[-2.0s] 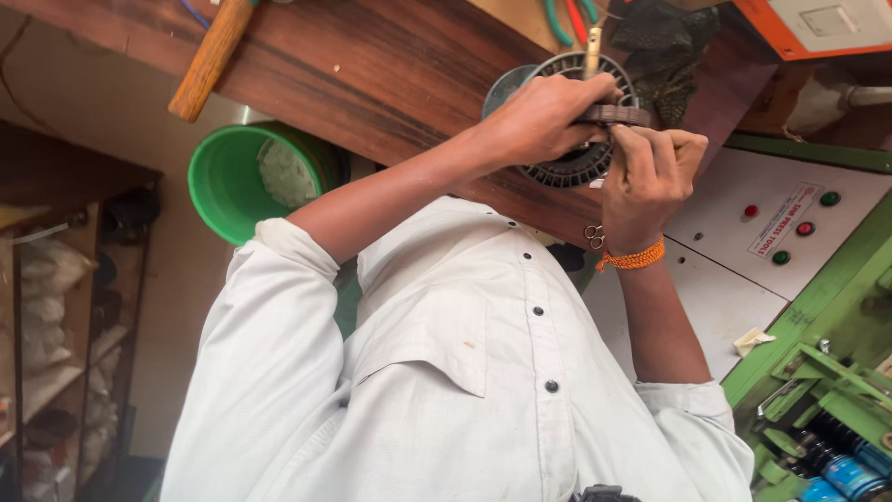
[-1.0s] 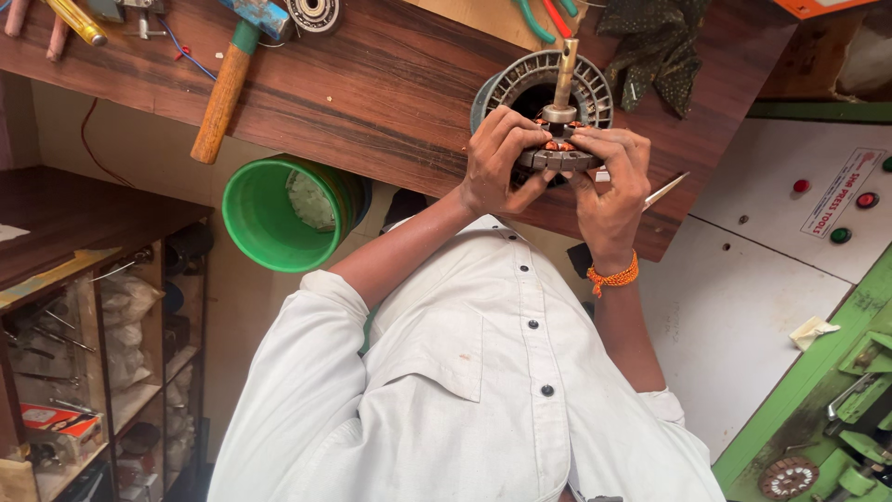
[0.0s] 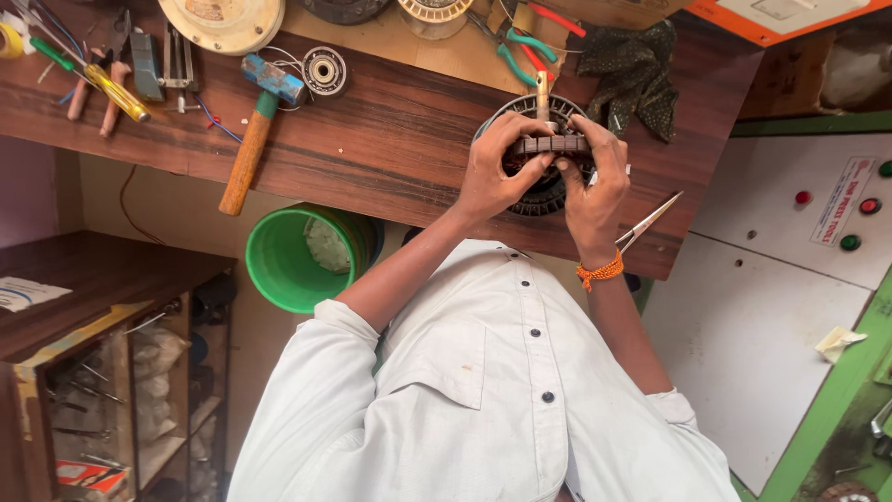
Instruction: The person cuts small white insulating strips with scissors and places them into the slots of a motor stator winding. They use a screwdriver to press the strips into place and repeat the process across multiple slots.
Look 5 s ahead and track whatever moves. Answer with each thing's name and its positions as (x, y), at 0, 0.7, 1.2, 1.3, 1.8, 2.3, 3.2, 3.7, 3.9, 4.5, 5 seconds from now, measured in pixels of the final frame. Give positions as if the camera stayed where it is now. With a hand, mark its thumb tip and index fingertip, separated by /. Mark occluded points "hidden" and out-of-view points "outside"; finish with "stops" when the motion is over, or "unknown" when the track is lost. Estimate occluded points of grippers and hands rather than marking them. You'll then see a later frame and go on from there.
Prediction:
motor stator with copper windings and shaft: (549, 144) (548, 150) (554, 145) (563, 142) (561, 139) (549, 139) (549, 139) (549, 139) (553, 149) (552, 156) (570, 153)
green-handled screwdriver: (54, 56) (54, 56) (54, 56) (54, 56) (54, 56) (54, 56) (390, 105) (652, 225) (709, 236) (703, 204) (621, 162)
left hand: (546, 157)/(546, 130) (535, 166)/(545, 130) (534, 166)/(546, 126) (543, 165)/(553, 123) (344, 132)/(339, 111) (24, 20)/(19, 31) (364, 109)/(372, 100) (591, 252)/(623, 212) (541, 196)/(558, 164) (538, 174)/(547, 136) (562, 170)/(574, 132)
right hand: (550, 153)/(575, 118) (563, 180)/(562, 155) (556, 161)/(558, 154) (561, 162)/(565, 150) (584, 148)/(594, 130) (657, 177)/(660, 150) (573, 193)/(574, 175) (664, 240)/(657, 224) (716, 231)/(728, 216) (691, 206)/(748, 177) (604, 157)/(654, 120)

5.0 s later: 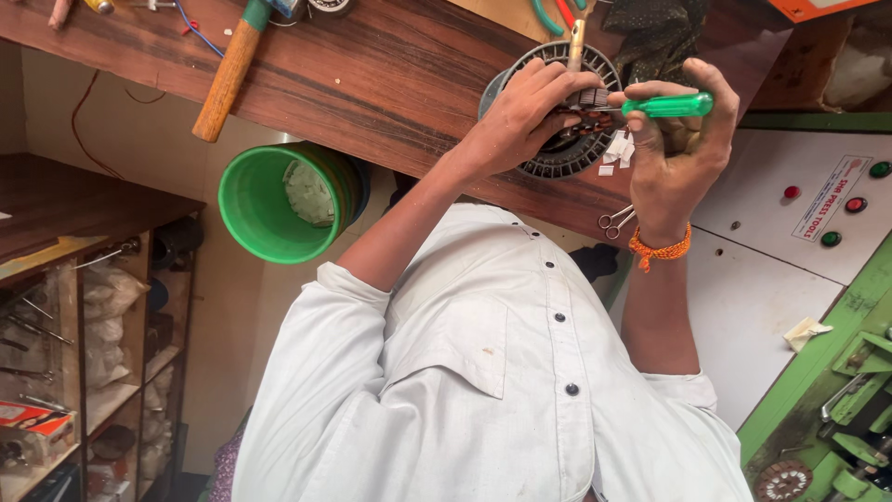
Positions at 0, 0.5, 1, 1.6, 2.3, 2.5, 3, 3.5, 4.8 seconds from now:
motor stator with copper windings and shaft: (585, 106) (584, 106) (585, 105) (590, 109) (603, 114) (592, 113) (594, 118) (596, 124) (590, 99)
green-handled screwdriver: (651, 107) (641, 128) (694, 111) (650, 128) (684, 102) (653, 59) stops
left hand: (578, 121)/(599, 77) (582, 122)/(596, 84) (581, 126)/(606, 81) (589, 126)/(610, 91) (595, 130)/(613, 96) (587, 128)/(601, 96) (585, 132)/(605, 104) (582, 137)/(609, 110) (501, 144)/(517, 149)
right hand: (631, 103)/(691, 64) (622, 123)/(653, 80) (677, 113)/(775, 71) (635, 128)/(663, 105) (665, 94)/(698, 67) (692, 30)/(704, 13) (597, 133)/(598, 105) (601, 143)/(603, 119) (562, 234)/(570, 221)

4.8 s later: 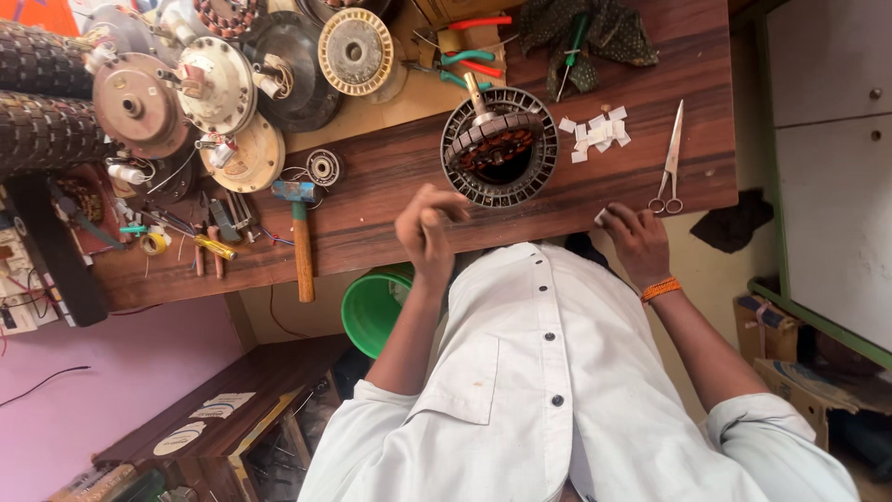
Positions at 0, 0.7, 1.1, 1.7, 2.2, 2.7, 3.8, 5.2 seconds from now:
steel scissors: (672, 160) (672, 160) (672, 160) (672, 160) (672, 160) (670, 154) (744, 166) (638, 219)
small white insulating strip: (599, 219) (605, 189) (541, 213) hidden hidden (613, 241) (601, 205) (614, 175)
left hand: (427, 214)/(464, 200) (601, 206)/(604, 184) (545, 198)/(548, 185) (557, 243)/(563, 236) (585, 215)/(586, 208) (603, 247)/(627, 237) (598, 214)/(613, 202) (612, 167)/(614, 164)
right hand: (603, 225)/(601, 209) (620, 187)/(617, 178) (536, 285)/(524, 268) (594, 435)/(569, 454) (633, 166)/(629, 140) (638, 178)/(653, 175) (675, 204)/(675, 186) (622, 314)/(596, 259)

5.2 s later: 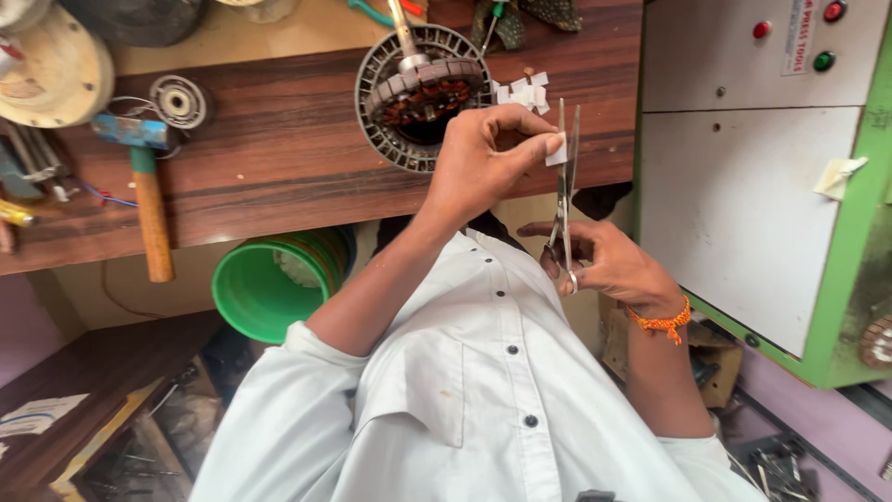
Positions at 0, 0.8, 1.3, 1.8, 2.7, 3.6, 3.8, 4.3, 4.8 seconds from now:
steel scissors: (566, 195) (575, 186) (675, 174) (639, 152) (673, 156) (519, 179) (513, 172) (517, 173) (659, 121)
small white insulating strip: (556, 149) (565, 141) (528, 129) (556, 211) hidden (500, 133) (497, 129) (497, 132) (507, 136)
left hand: (556, 140)/(555, 138) (564, 128)/(557, 136) (528, 124)/(536, 122) (553, 215)/(554, 198) (546, 175)/(552, 151) (495, 122)/(501, 117) (489, 117)/(495, 112) (494, 117)/(496, 120) (507, 137)/(522, 125)
right hand: (551, 290)/(522, 234) (566, 278)/(544, 246) (607, 266)/(588, 226) (562, 210)/(567, 178) (551, 169)/(577, 150) (523, 275)/(491, 221) (522, 267)/(499, 221) (527, 268)/(511, 229) (572, 192)/(564, 136)

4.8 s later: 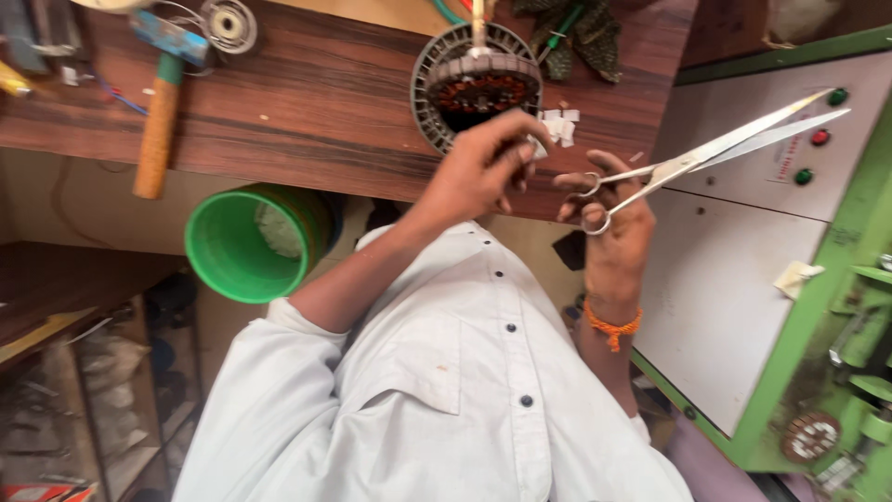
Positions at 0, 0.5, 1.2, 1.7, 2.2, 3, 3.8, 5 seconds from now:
steel scissors: (686, 163) (543, 188) (540, 177) (539, 182) (596, 177) (609, 178) stops
small white insulating strip: (537, 148) (514, 136) (522, 125) (527, 125) (474, 143) (514, 196) (535, 174) (518, 196)
left hand: (537, 149)/(553, 142) (504, 129)/(509, 122) (514, 118)/(521, 114) (522, 116)/(528, 117) (472, 144)/(469, 137) (507, 190)/(510, 185) (524, 194)/(524, 172) (512, 198)/(510, 192)
right hand: (586, 212)/(587, 163) (507, 276)/(489, 219) (498, 270)/(490, 224) (510, 272)/(503, 239) (573, 209)/(585, 197) (514, 195)/(522, 189) (547, 166)/(541, 162) (520, 198)/(531, 189)

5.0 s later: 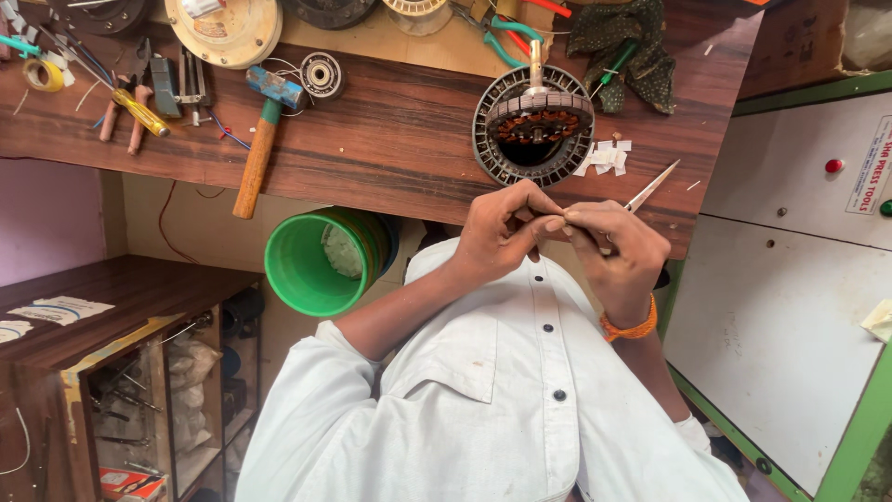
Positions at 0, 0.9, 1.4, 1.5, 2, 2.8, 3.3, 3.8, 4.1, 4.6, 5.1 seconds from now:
motor stator with copper windings and shaft: (538, 117) (538, 117) (538, 117) (538, 117) (578, 113) (570, 118) (572, 118) (576, 117) (590, 112) (584, 112) (569, 111)
small white insulating strip: (564, 220) (578, 229) (575, 236) (589, 234) (607, 111) (589, 129) (589, 131) (603, 135) hidden hidden hidden
left hand: (559, 221)/(557, 216) (565, 236)/(578, 215) (575, 241)/(567, 235) (586, 233)/(582, 223) (566, 128)/(582, 85) (562, 135)/(581, 105) (576, 135)/(570, 109) (595, 144)/(586, 112) (619, 139)/(609, 107) (611, 140)/(607, 108) (586, 139)/(586, 106)
right hand: (567, 223)/(578, 215) (587, 225)/(584, 225) (579, 232)/(579, 233) (595, 227)/(593, 230) (614, 113)/(622, 112) (601, 146)/(590, 132) (597, 132)/(598, 128) (616, 144)/(608, 136) (636, 140)/(629, 128) (631, 141)/(616, 128) (599, 126)/(602, 122)

